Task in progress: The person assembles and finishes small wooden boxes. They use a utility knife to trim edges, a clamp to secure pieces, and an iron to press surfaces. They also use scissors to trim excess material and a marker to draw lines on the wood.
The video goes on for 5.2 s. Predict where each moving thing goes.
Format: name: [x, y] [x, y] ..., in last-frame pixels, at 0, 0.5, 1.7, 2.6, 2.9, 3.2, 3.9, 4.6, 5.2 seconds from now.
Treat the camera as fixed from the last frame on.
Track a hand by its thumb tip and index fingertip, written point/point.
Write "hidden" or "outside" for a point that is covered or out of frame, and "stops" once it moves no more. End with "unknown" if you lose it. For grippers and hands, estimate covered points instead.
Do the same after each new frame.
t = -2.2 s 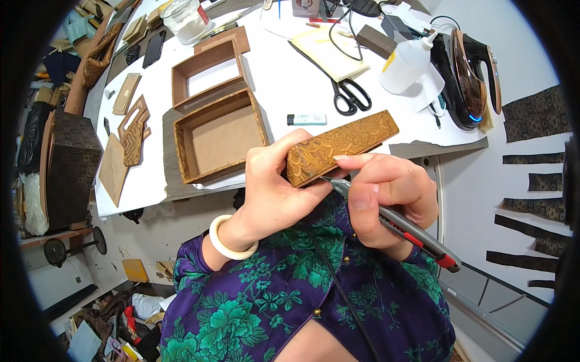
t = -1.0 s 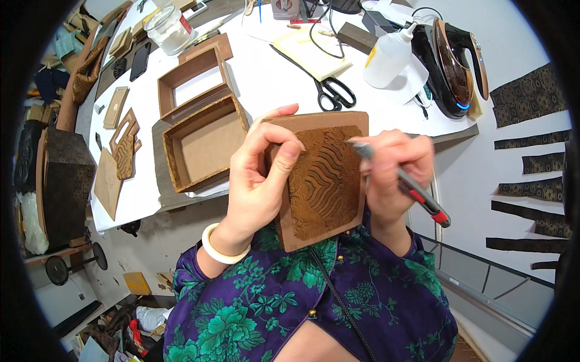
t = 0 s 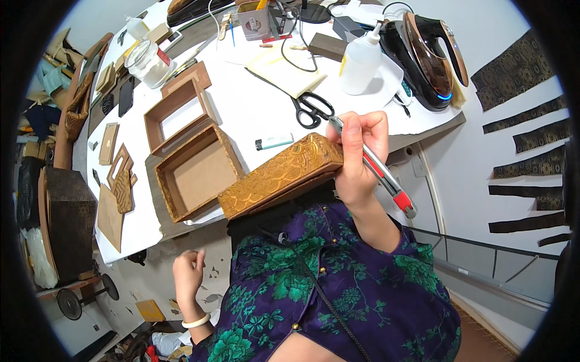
gold brocade box lid: [283, 178] [266, 199] [259, 189] [237, 190] [227, 182] [192, 183] [249, 142] [263, 149] [256, 152]
gray and red utility knife: [373, 165] [314, 209] [320, 164] [309, 132] [303, 125] [295, 117] stops
light blue lighter: [274, 141] [274, 141] [274, 141] [269, 137] [267, 135] [265, 134] [322, 162] [325, 151] [334, 152]
left hand: [202, 258]/[198, 257] [291, 219]/[261, 152] [246, 228]/[206, 210] [206, 203]/[199, 176] [225, 217]/[195, 197] [196, 221]/[150, 217] [253, 188]/[243, 171] [259, 196]/[253, 183] [260, 193]/[219, 181]
right hand: [349, 119]/[351, 128] [265, 162]/[286, 153] [320, 127]/[323, 120] [316, 135]/[326, 134] [287, 146]/[281, 136] [278, 139]/[276, 128] [330, 125]/[313, 178] [328, 122]/[313, 167] [342, 118]/[317, 163]

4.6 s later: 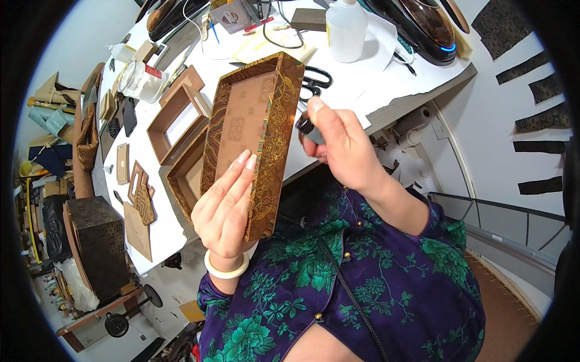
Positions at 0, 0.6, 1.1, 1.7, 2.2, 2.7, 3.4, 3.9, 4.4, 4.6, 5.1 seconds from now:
gold brocade box lid: [252, 140] [244, 145] [231, 145] [234, 177] [232, 182] [248, 177] [240, 166] [234, 167] [237, 167] [243, 162] [247, 159]
light blue lighter: [310, 129] [322, 129] [320, 135] [308, 119] [300, 117] [302, 98] [302, 120] [294, 118] [304, 121] [308, 118] [312, 115]
left hand: [258, 189]/[247, 177] [259, 185]/[212, 182] [206, 196]/[183, 167] [229, 217]/[203, 211] [231, 221]/[182, 214] [206, 224]/[193, 185] [186, 195]/[199, 166] [187, 193]/[201, 166] [181, 187]/[197, 163] [183, 183]/[203, 158] [188, 177]/[210, 157]
right hand: [312, 97]/[309, 148] [325, 89]/[312, 143] [326, 98]/[313, 154] [306, 78]/[308, 133] [287, 93]/[308, 136] [289, 114]/[275, 121] [296, 103]/[300, 146] [278, 136]/[278, 137] [291, 90]/[292, 115] [298, 87]/[297, 109] [305, 87]/[296, 104]

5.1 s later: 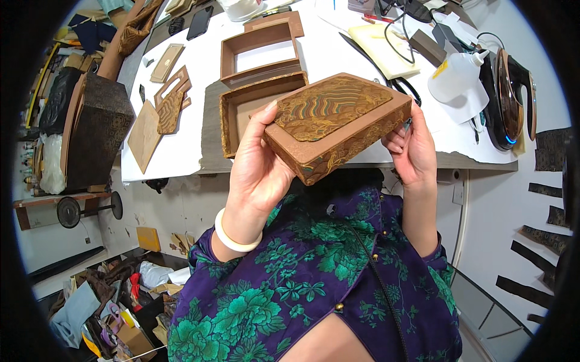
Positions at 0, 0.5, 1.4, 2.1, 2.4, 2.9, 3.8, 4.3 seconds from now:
gold brocade box lid: [333, 125] [318, 97] [320, 123] [356, 112] [354, 114] [351, 112] [352, 80] hidden
light blue lighter: [407, 125] [406, 118] [403, 107] stops
square tan board: [144, 136] [144, 136] [144, 136] [145, 131] [106, 136] [138, 116] [305, 121] [314, 130]
left hand: [269, 105]/[297, 100] [275, 118]/[282, 94] [283, 128]/[285, 103] [162, 142]/[149, 133] [99, 155]/[95, 154] [99, 157]/[106, 147] [247, 135]/[258, 137] [229, 157]/[229, 112]
right hand: [413, 99]/[396, 107] [361, 113]/[360, 105] [372, 107]/[366, 90] [391, 104]/[381, 101] [387, 104]/[378, 102] [389, 100]/[379, 99] [374, 95]/[351, 99] [368, 106]/[354, 97]

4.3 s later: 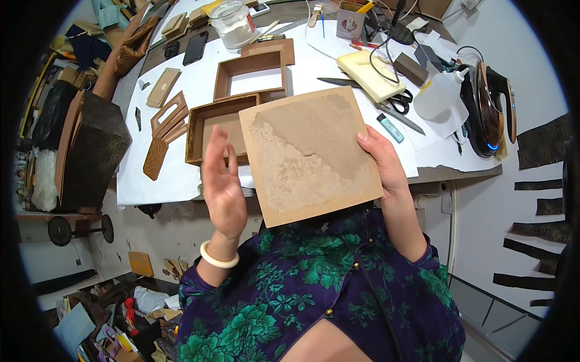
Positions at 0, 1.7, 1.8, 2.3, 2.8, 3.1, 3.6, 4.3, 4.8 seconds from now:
gold brocade box lid: hidden [195, 222] hidden hidden hidden hidden [154, 255] hidden hidden
square tan board: [311, 156] [199, 260] [191, 257] [192, 301] [151, 275] [155, 258] [150, 264] stops
left hand: [236, 183]/[234, 140] [199, 282]/[201, 267] [193, 278]/[197, 262] [200, 313]/[196, 306] [155, 279]/[159, 282] [158, 262]/[163, 266] [153, 271]/[156, 267] [149, 268]/[151, 268] [151, 267]/[151, 270]
right hand: [360, 132]/[346, 124] [318, 148]/[319, 153] [314, 156]/[317, 160] [187, 237]/[180, 229] [172, 234]/[173, 228] [160, 221]/[160, 211] [153, 215]/[153, 204] [155, 242]/[153, 239] [146, 206]/[140, 200]

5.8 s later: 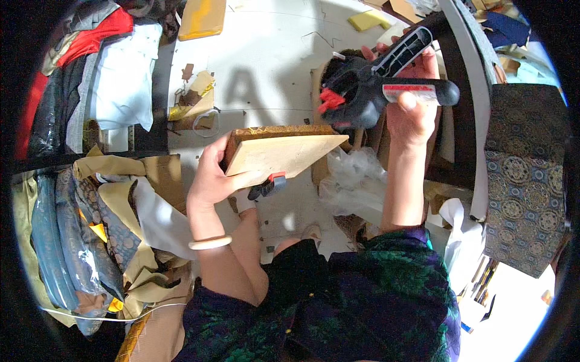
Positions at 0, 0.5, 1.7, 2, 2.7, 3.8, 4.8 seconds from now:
gold brocade box lid: [276, 133] [276, 136] hidden hidden hidden hidden [234, 168]
square tan board: [283, 158] [292, 167] [235, 123] [239, 127] [227, 124] [227, 127] [229, 139]
black spring clamp with red tips: [267, 186] [281, 200] [282, 150] [285, 153] [277, 149] [271, 164] [267, 128]
black spring clamp with red tips and label: [381, 86] [336, 121] [211, 79] [217, 79] [197, 79] [195, 66] [174, 133]
black spring clamp with red tips: hidden hidden hidden hidden [360, 72] [289, 90] [232, 93]
left hand: [259, 173]/[252, 137] [263, 183]/[259, 140] [229, 130]/[210, 116] [236, 131]/[217, 118] [220, 129]/[205, 117] [203, 137]/[202, 120] [208, 141]/[209, 136]
right hand: [391, 94]/[406, 37] [351, 114]/[342, 59] [330, 86]/[345, 82] [334, 78]/[344, 63] [356, 89]/[355, 85] [310, 91]/[294, 49] [297, 91]/[300, 95]

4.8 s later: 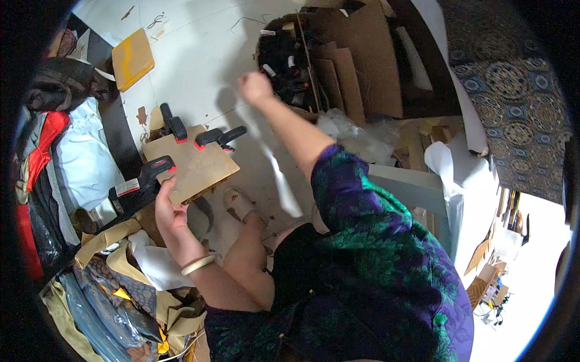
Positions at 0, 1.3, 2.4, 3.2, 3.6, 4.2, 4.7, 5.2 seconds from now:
gold brocade box lid: [207, 189] [214, 170] [191, 165] hidden hidden hidden hidden hidden
square tan board: [190, 165] [194, 148] [166, 143] [144, 121] hidden hidden hidden hidden
black spring clamp with red tips: [220, 138] [213, 121] [177, 99] [184, 33] hidden hidden hidden hidden
black spring clamp with red tips and label: [140, 185] [149, 173] [136, 186] [106, 211] hidden hidden hidden hidden
black spring clamp with red tips: [173, 123] [165, 117] [128, 121] [73, 76] hidden hidden hidden hidden
black spring clamp with red tips: hidden [289, 52] [234, 153] [236, 150] outside hidden hidden hidden
left hand: [171, 177]/[173, 170] [179, 163]/[177, 159] [158, 165]/[157, 157] [139, 191]/[137, 169] unknown
right hand: [239, 85]/[245, 87] [300, 63]/[305, 61] [246, 180]/[255, 173] [321, 255]/[323, 221] outside/[423, 351] [443, 339]/[446, 328] [431, 310]/[427, 297] [425, 335]/[420, 326]

